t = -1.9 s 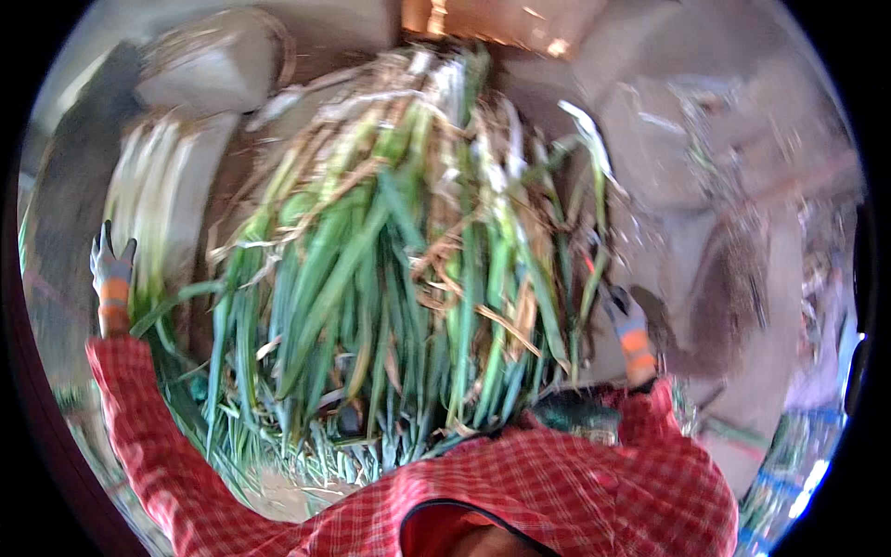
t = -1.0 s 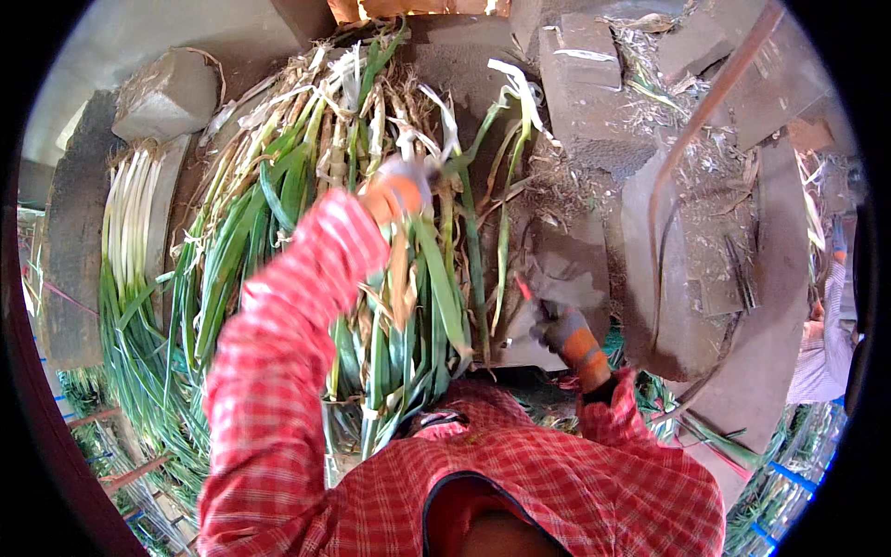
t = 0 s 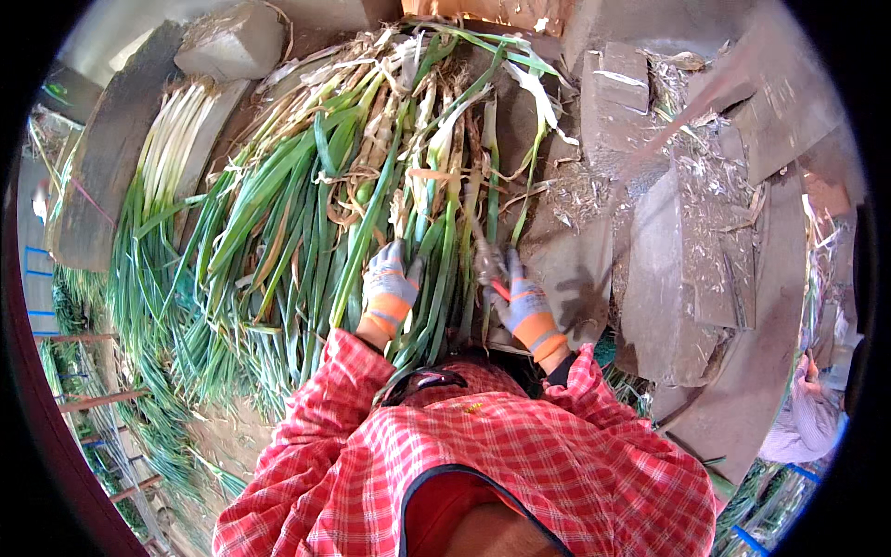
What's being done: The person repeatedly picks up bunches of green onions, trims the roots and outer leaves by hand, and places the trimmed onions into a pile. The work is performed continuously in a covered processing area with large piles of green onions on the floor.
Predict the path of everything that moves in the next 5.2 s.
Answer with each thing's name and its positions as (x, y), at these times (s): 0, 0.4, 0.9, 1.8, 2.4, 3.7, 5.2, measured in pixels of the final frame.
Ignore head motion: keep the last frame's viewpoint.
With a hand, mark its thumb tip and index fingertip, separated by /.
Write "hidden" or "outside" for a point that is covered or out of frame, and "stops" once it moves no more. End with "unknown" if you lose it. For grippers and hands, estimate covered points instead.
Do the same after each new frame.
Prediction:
red-handled air nozzle: (493, 276) (495, 259) (498, 267) (471, 292) (467, 291) (470, 217) (496, 301)
long green onion: hidden hidden (421, 206) (407, 189) (406, 189) (411, 190) (351, 193)
left hand: (421, 263)/(400, 232) (398, 249)/(394, 215) (450, 272)/(423, 232) (413, 242)/(409, 224) (405, 229)/(410, 211) (405, 215)/(401, 203) (461, 302)/(449, 264)
right hand: (492, 297)/(508, 252) (491, 270)/(515, 254) (497, 283)/(511, 245) (478, 301)/(484, 266) (469, 301)/(481, 269) (458, 224)/(484, 190) (495, 322)/(512, 283)

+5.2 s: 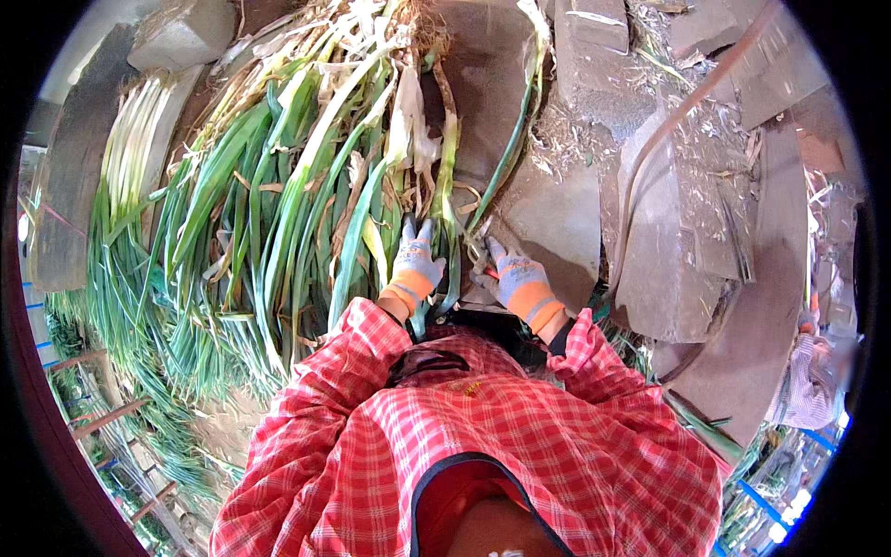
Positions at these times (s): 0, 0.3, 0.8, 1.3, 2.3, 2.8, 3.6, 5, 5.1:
red-handled air nozzle: (479, 259) (475, 261) (465, 133) (486, 160) (490, 243) (466, 120) (502, 137) hidden hidden
long green onion: (312, 156) (312, 156) (312, 156) (312, 156) (312, 156) (312, 156) (314, 126) (208, 210) (194, 225)
long green onion: (444, 195) (441, 197) (447, 184) (460, 201) (454, 201) (458, 201) (440, 180) (244, 217) (221, 231)
left hand: (441, 262)/(426, 223) (437, 254)/(417, 218) (447, 251)/(424, 218) (446, 243)/(433, 219) (445, 259)/(427, 228) (449, 265)/(436, 232) (332, 151)/(319, 133) (211, 320)/(245, 296) (200, 330)/(233, 300)
right hand: (479, 281)/(495, 238) (477, 280)/(489, 238) (455, 138)/(479, 115) (475, 167)/(498, 136) (480, 257)/(499, 220) (456, 129)/(477, 108) (446, 123)/(434, 130) outside/(451, 1) (442, 23)/(459, 23)

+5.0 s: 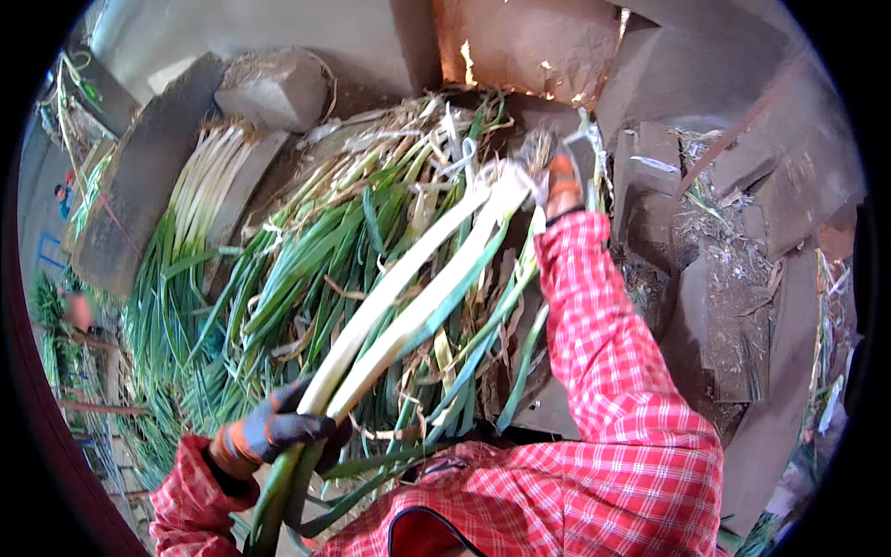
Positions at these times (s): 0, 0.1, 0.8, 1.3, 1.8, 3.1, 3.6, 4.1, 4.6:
red-handled air nozzle: hidden hidden hidden hidden hidden (646, 289) (538, 331) (515, 363) (537, 371)
long green onion: (348, 341) (335, 352) (149, 303) (180, 181) hidden hidden hidden hidden hidden
long green onion: (381, 355) (363, 364) (160, 304) (201, 180) hidden hidden hidden hidden hidden
bunch of stripped onion leaves: (512, 295) (506, 294) (551, 284) (552, 284) (538, 280) (532, 112) (435, 177) stops
left hand: (328, 428)/(345, 404) (317, 434)/(336, 406) (157, 356)/(149, 326) (205, 205)/(193, 175) (480, 345)/(483, 281) (509, 117)/(483, 98) (490, 259)/(518, 272) (503, 348)/(507, 335) (469, 378)/(468, 336)
right hand: (545, 142)/(532, 141) (520, 159)/(533, 159) (537, 187)/(548, 174) (561, 337)/(580, 330) (544, 268)/(554, 265) (651, 337)/(650, 320) (560, 377)/(568, 368) (518, 384)/(540, 329) (532, 381)/(553, 343)

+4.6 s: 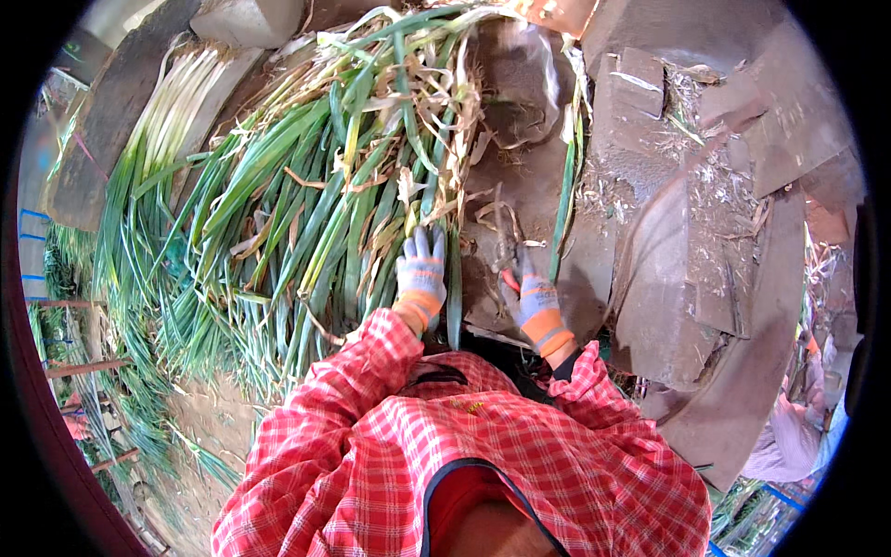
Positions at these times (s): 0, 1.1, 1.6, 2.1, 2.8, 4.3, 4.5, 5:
red-handled air nozzle: (507, 270) (451, 296) (419, 299) (412, 286) (393, 270) (501, 257) (498, 278) (469, 287)
thick green onion: hidden (423, 200) (383, 198) (385, 202) (384, 205) (264, 179) (288, 177) (288, 177)
left hand: (435, 278)/(436, 231) (387, 232)/(381, 221) (316, 157)/(319, 138) (356, 284)/(348, 248) (354, 262)/(344, 223) (230, 217)/(229, 180) (380, 256)/(387, 218) (415, 281)/(435, 252)
right hand: (502, 282)/(524, 242) (453, 302)/(474, 261) (425, 318)/(442, 275) (416, 310)/(431, 267) (404, 294)/(421, 251) (502, 273)/(517, 238) (492, 291)/(506, 252) (468, 305)/(481, 268)

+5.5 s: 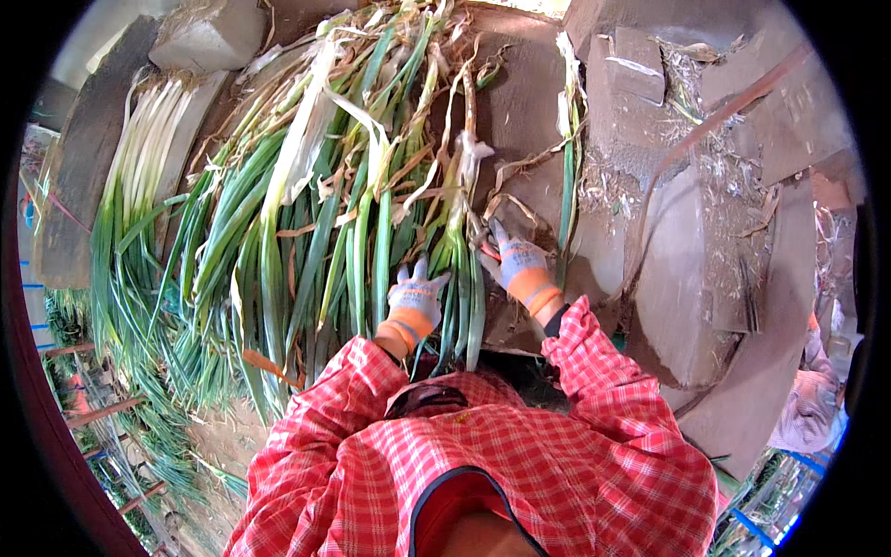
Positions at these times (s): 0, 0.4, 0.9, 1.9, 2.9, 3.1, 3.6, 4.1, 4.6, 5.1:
red-handled air nozzle: (484, 242) (490, 126) (490, 147) (528, 208) hidden hidden hidden hidden hidden hidden
thick green onion: (273, 206) (273, 206) (273, 206) (294, 154) (393, 253) (393, 297) (132, 298) (89, 180) hidden hidden
leafy green onion: (457, 223) (460, 227) (459, 229) (410, 231) (389, 233) (353, 282) (100, 298) (80, 189) hidden hidden
bunch of onion leaves and skins: hidden hidden hidden hidden (468, 258) (493, 243) (602, 87) (560, 122) stops
left hand: (435, 305)/(448, 273) (444, 304)/(451, 271) (436, 280)/(423, 241) (298, 168)/(288, 154) (358, 299)/(379, 298) (330, 393)/(340, 356) (121, 324)/(124, 312) (94, 161)/(68, 168) (256, 219)/(267, 168) (437, 295)/(442, 247)
right hand: (482, 255)/(495, 220) (487, 140)/(504, 123) (492, 164)/(510, 138) (406, 171)/(396, 169) (471, 97)/(450, 104) (513, 39)/(502, 47) outside (578, 232)/(557, 235) (509, 257)/(544, 253) (554, 152)/(576, 136)

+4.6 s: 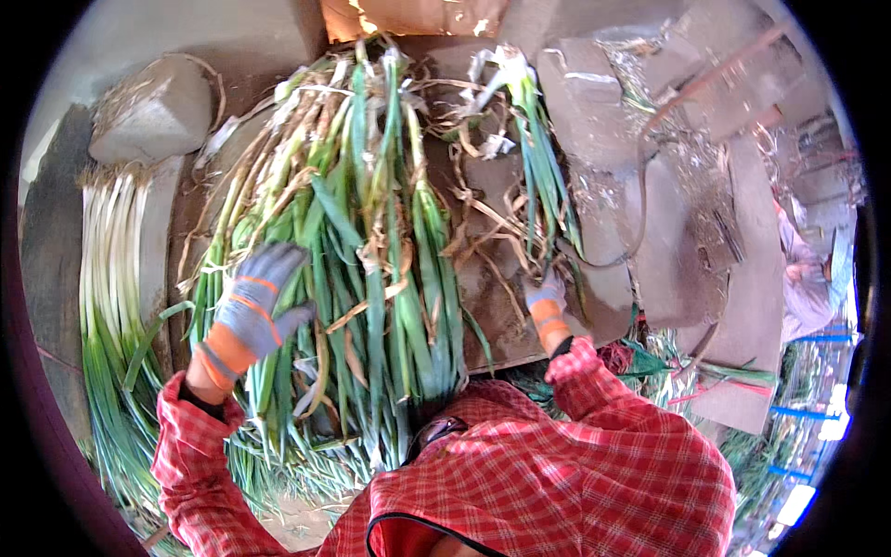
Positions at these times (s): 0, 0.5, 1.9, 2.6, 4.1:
red-handled air nozzle: hidden hidden (590, 253) (565, 321) (576, 293)
unpeeled green onion bunch: (404, 237) (404, 237) (457, 196) (467, 235) (407, 133)
left hand: (300, 312)/(300, 253) (492, 332)/(481, 287) (463, 186)/(424, 156) (563, 298)/(557, 289) (380, 148)/(370, 126)
right hand: (523, 277)/(550, 263) (552, 174)/(563, 154) (616, 312)/(605, 308) (572, 339)/(576, 291) (572, 303)/(579, 274)

